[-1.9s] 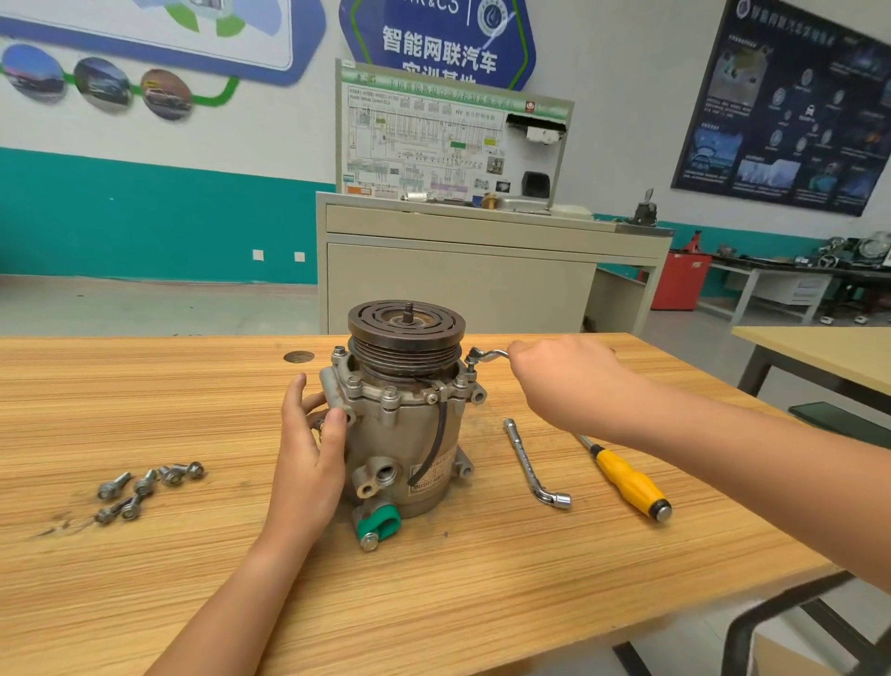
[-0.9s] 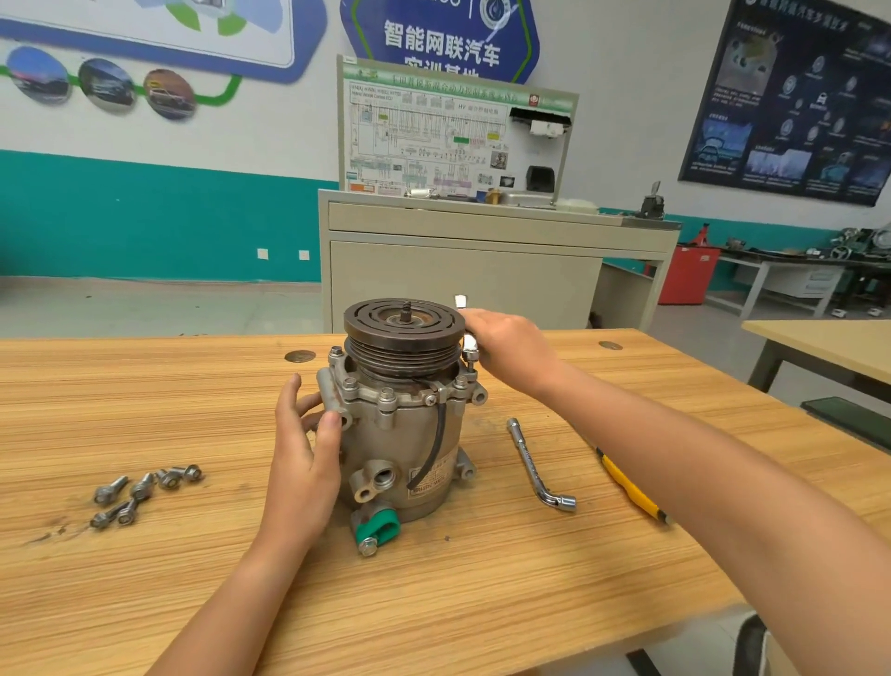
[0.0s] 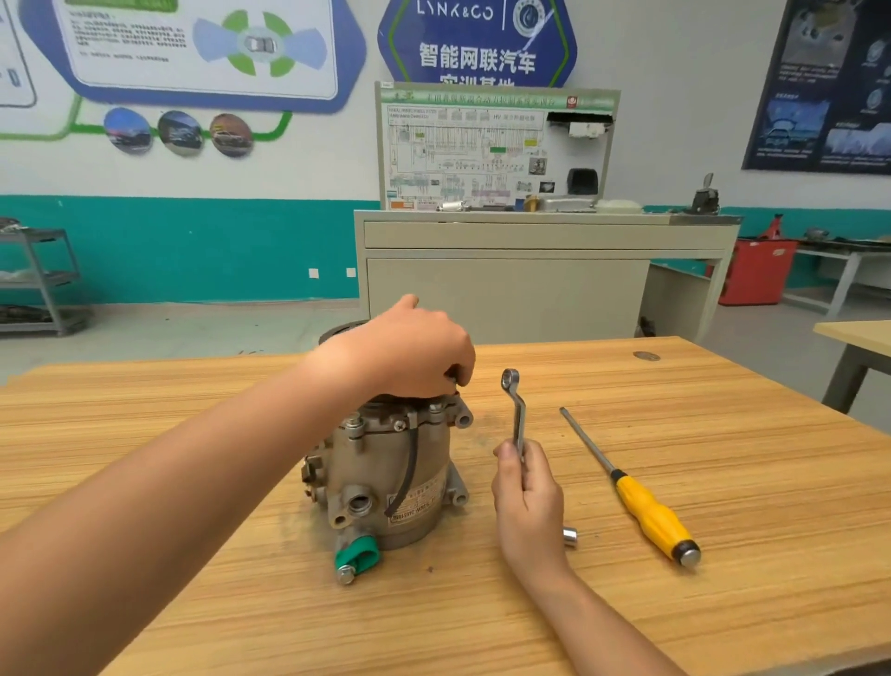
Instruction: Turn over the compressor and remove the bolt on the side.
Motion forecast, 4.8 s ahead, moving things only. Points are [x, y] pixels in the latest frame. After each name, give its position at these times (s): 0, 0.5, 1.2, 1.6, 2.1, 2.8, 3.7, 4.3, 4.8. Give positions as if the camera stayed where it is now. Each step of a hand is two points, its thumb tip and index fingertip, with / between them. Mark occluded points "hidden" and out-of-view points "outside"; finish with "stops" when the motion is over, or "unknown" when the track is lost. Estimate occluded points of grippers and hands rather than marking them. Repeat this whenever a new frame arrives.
silver offset ring wrench: [519, 424] [503, 428] [490, 439] [491, 445] [478, 408] [516, 405] [491, 346] [494, 402] [493, 396]
small steel bolt: [325, 394] [184, 404] [89, 539] [79, 539] stops
left hand: [461, 372]/[468, 373] [190, 411]/[190, 397] [90, 540]/[91, 509] [305, 424]/[277, 348] [336, 396]/[332, 355] [355, 396]/[321, 361] [332, 431]/[305, 372] stops
right hand: [501, 448]/[486, 461] [488, 452]/[481, 475] [480, 467]/[463, 479] [486, 473]/[479, 414] [554, 433]/[469, 358] [507, 404]/[499, 387] [489, 336]/[476, 318] [562, 418]/[499, 370] [527, 403]/[476, 362]

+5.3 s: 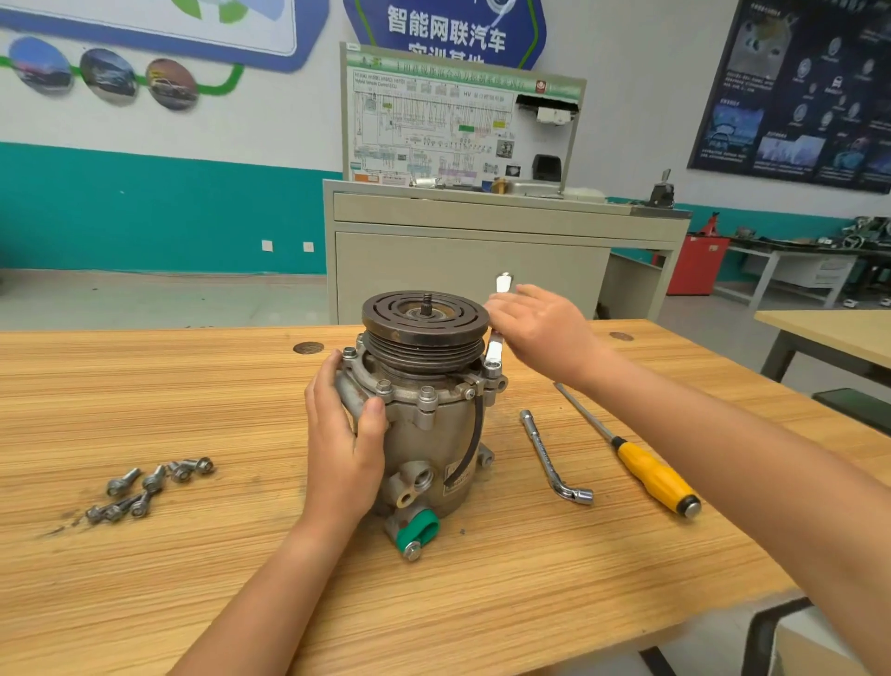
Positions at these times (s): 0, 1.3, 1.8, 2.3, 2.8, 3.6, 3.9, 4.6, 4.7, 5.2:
silver offset ring wrench: [497, 334] [491, 343] [552, 360] [529, 359] [546, 266] [525, 348] [503, 331] [523, 366] [526, 367] [531, 365]
right hand: [512, 328]/[493, 317] [497, 334]/[484, 328] [575, 373]/[566, 367] [559, 360]/[556, 360] [549, 300]/[545, 270] [549, 343]/[533, 339] [524, 326]/[503, 309] [543, 378]/[518, 325] [538, 387]/[521, 331] [581, 362]/[518, 328]

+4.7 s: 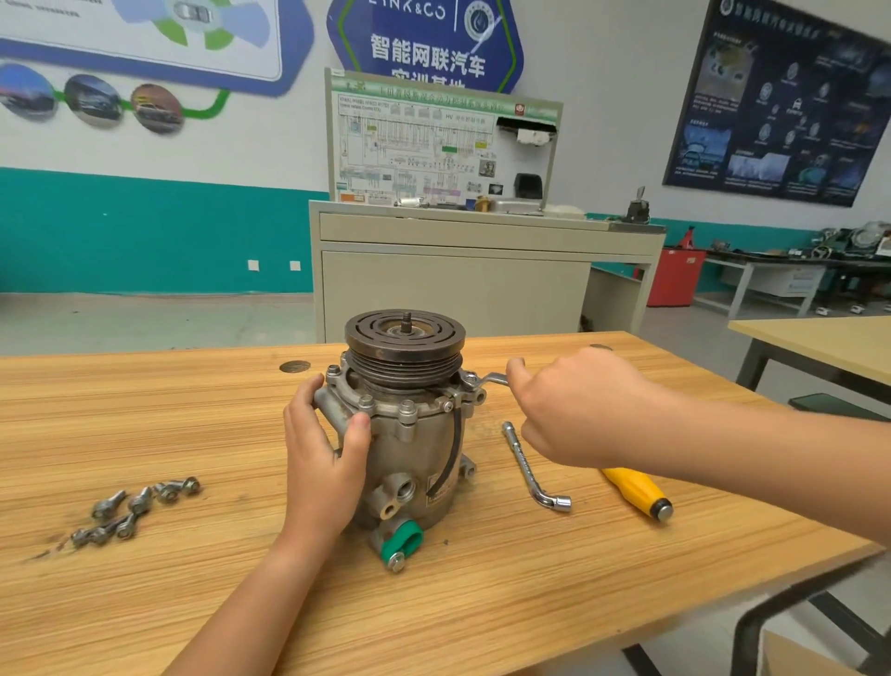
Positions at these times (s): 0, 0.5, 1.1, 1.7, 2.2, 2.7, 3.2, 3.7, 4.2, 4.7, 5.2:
silver offset ring wrench: [501, 379] [506, 376] [516, 281] [507, 376] [476, 349] [519, 383] [502, 377] [500, 358] [513, 312] [500, 378] [473, 351]
right hand: [512, 397]/[496, 345] [553, 373]/[494, 342] [514, 310]/[512, 305] [536, 384]/[537, 379] [481, 340]/[461, 325] [562, 387]/[512, 353] [550, 390]/[510, 355] [531, 349]/[509, 341] [521, 340]/[507, 309] [551, 387]/[491, 336] [475, 334]/[451, 322]

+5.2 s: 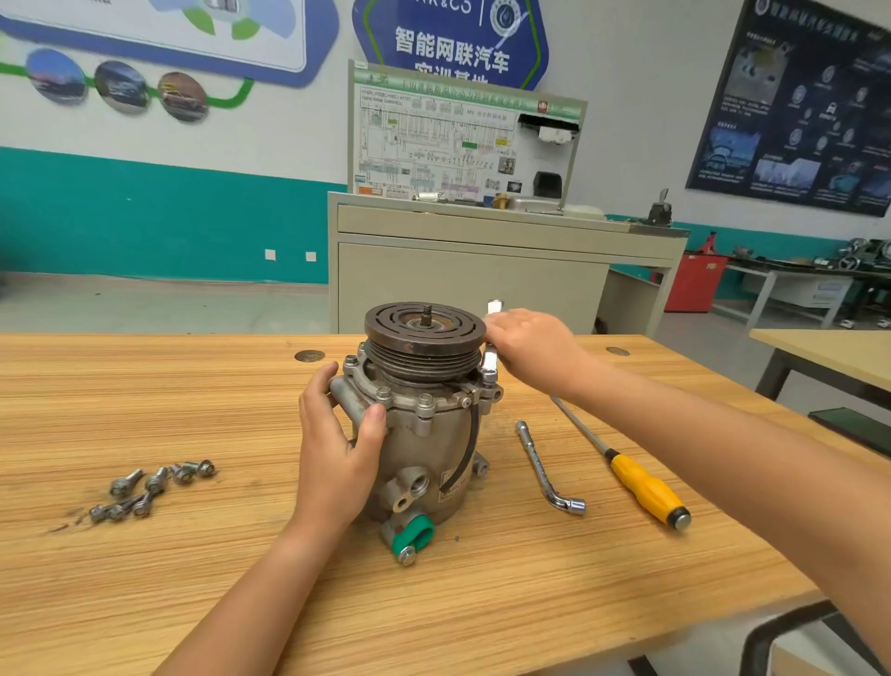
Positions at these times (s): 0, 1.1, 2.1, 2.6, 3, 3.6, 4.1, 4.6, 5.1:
silver offset ring wrench: [491, 348] [497, 352] [527, 376] [510, 357] [534, 306] [526, 375] [505, 325] [532, 382] [505, 351]
right hand: [495, 331]/[470, 318] [506, 339]/[486, 334] [566, 384]/[547, 373] [534, 347]/[520, 344] [534, 330]/[527, 314] [565, 378]/[545, 368] [513, 315]/[495, 300] [578, 394]/[542, 370] [528, 332]/[511, 333]

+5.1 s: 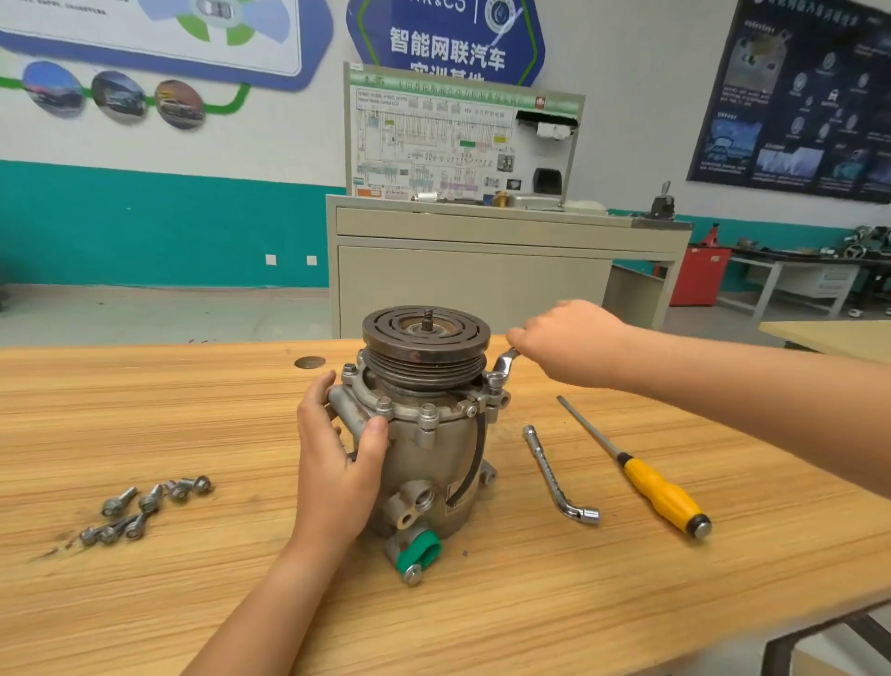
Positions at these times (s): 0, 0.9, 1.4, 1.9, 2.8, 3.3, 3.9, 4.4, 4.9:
silver offset ring wrench: [511, 354] [532, 378] [504, 338] [544, 384] [564, 275] [548, 368] [525, 378] [540, 366] [533, 289]
right hand: [534, 334]/[517, 336] [571, 390]/[560, 382] [509, 319]/[491, 308] [580, 394]/[557, 378] [561, 307]/[549, 282] [592, 378]/[553, 364] [582, 394]/[545, 373] [574, 356]/[562, 358] [533, 317]/[526, 285]

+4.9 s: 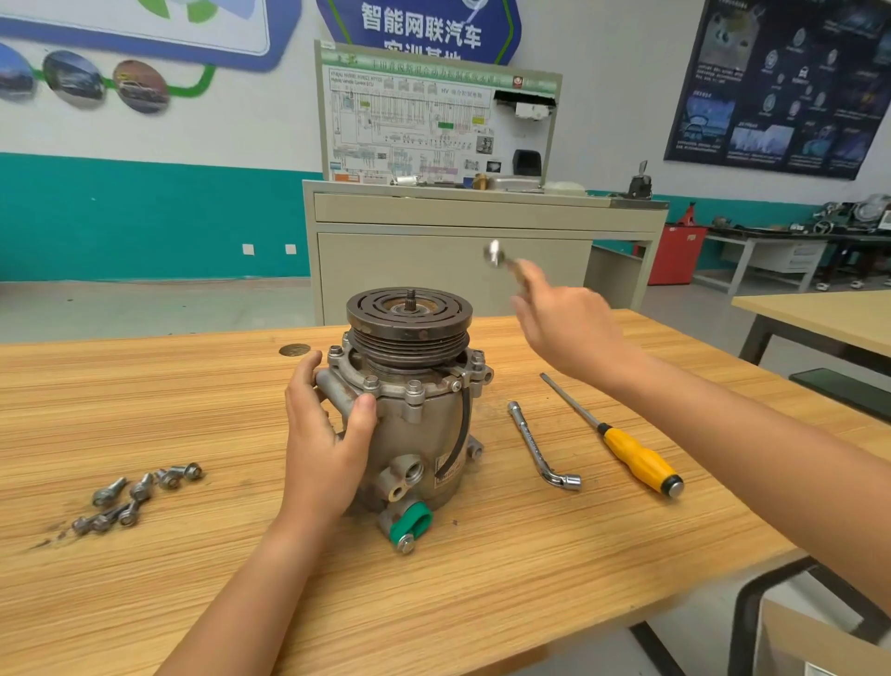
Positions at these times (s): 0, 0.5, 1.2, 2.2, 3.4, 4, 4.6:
silver offset ring wrench: [512, 266] [515, 357] [475, 327] [520, 341] [515, 346] [526, 288] [524, 354]
right hand: [513, 293]/[505, 263] [568, 362]/[533, 346] [481, 312]/[454, 306] [550, 332]/[532, 327] [559, 341]/[514, 305] [546, 303]/[548, 302] [571, 359]/[516, 323]

